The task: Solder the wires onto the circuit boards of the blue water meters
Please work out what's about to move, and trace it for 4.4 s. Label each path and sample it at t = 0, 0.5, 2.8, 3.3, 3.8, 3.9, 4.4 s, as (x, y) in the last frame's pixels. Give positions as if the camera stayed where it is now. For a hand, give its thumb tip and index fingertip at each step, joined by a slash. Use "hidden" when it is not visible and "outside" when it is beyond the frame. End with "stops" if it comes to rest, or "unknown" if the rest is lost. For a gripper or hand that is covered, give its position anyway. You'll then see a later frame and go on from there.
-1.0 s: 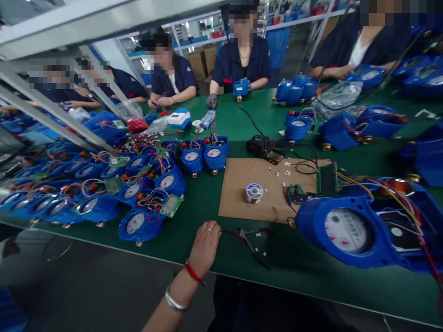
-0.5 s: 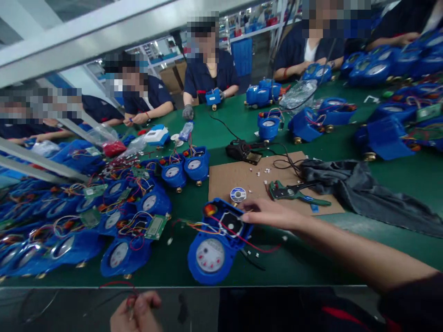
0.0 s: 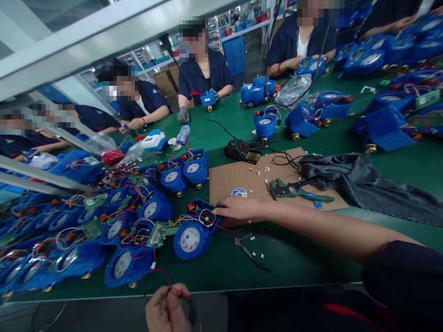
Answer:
blue water meter: (195, 231) (187, 218) (187, 218) (182, 230) (191, 229) (195, 226) (212, 218)
short red and black wire: (165, 277) (266, 237) hidden hidden hidden hidden hidden
left hand: (175, 290)/(176, 291) (249, 246)/(255, 238) unknown
right hand: (213, 212)/(216, 214) (286, 205)/(283, 203) unknown

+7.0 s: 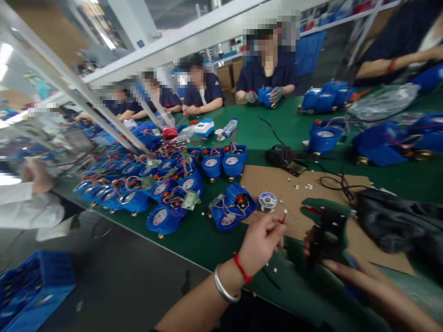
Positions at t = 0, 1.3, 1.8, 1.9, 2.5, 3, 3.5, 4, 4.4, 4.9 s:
green wire stripper: hidden (328, 256) (326, 257) (326, 258) (357, 246) stops
left hand: (287, 227)/(288, 226) (290, 231)/(289, 236) (289, 233)/(287, 238) (291, 234)/(288, 239) (287, 226)/(290, 231) (287, 228)/(290, 233) (284, 227)/(287, 231) (284, 225)/(287, 230) (284, 224)/(286, 228) (282, 222)/(283, 226)

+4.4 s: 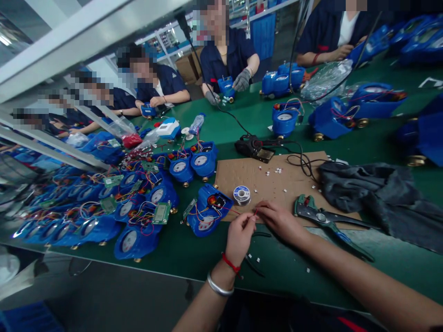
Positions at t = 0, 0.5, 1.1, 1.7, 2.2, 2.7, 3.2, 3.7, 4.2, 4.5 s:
black soldering iron: (268, 143) (268, 143) (268, 143) (277, 145) (322, 207) (325, 216) stops
right hand: (261, 215)/(254, 212) (261, 215)/(254, 216) (278, 180)/(274, 172) (268, 146)/(268, 142) (307, 204)/(309, 197) (302, 212)/(302, 210) stops

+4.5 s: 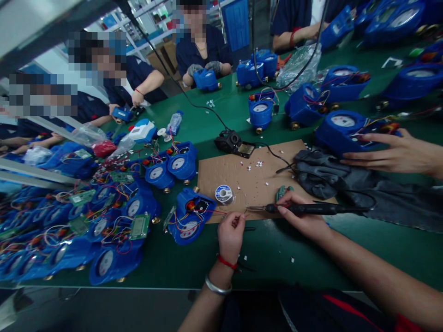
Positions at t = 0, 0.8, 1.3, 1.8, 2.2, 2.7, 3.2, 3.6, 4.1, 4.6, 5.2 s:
black soldering iron: (301, 208) (301, 209) (300, 209) (300, 208) (301, 208) (298, 169) (271, 156) (296, 197) (301, 208) stops
right hand: (279, 208)/(280, 207) (278, 208)/(279, 208) (278, 207)/(279, 207) (279, 208)/(279, 207) (281, 206)/(281, 205) (279, 167)/(278, 166) (252, 157)/(253, 156) (279, 197)/(281, 195) (279, 207)/(280, 205) (279, 206)/(279, 205) (281, 204)/(281, 203)

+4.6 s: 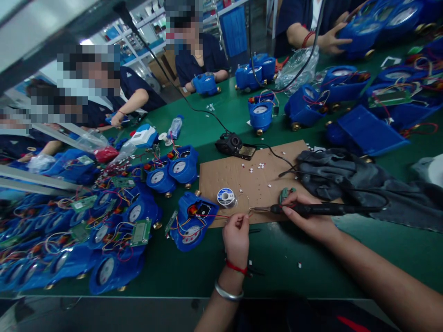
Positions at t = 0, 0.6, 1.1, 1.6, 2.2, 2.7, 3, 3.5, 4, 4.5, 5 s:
blue water meter: (192, 220) (192, 220) (192, 220) (192, 220) (192, 220) (192, 220) (192, 220) (192, 220) (194, 218) (196, 204) (194, 207)
black soldering iron: (306, 209) (307, 207) (303, 177) (250, 142) (245, 138) stops
green circuit board with display: (171, 222) (171, 222) (171, 222) (171, 222) (169, 223) (161, 224) (213, 224) (220, 228) (220, 198) (223, 194) (221, 199)
left hand: (246, 216)/(248, 218) (246, 216)/(247, 218) (241, 216)/(243, 218) (239, 219)/(244, 220) (160, 236)/(154, 225) (159, 238)/(134, 223) (220, 248)/(222, 227) (223, 299)/(237, 286) (189, 224)/(173, 208) (192, 206)/(179, 194) (226, 220)/(231, 204)
right hand: (283, 209)/(283, 207) (285, 206)/(285, 205) (286, 176)/(284, 175) (233, 138)/(232, 142) (241, 191)/(240, 185) (240, 209)/(238, 206) (219, 226)/(216, 235) (219, 228)/(219, 228) (222, 192)/(216, 190) (227, 187)/(220, 184) (224, 196)/(219, 188)

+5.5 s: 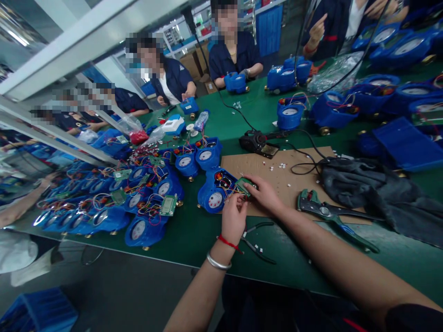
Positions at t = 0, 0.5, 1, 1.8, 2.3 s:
black soldering iron: (271, 136) (271, 136) (274, 136) (307, 149) hidden
right hand: (247, 185)/(242, 176) (256, 168)/(252, 165) (265, 133)/(265, 134) (290, 149)/(288, 150) unknown

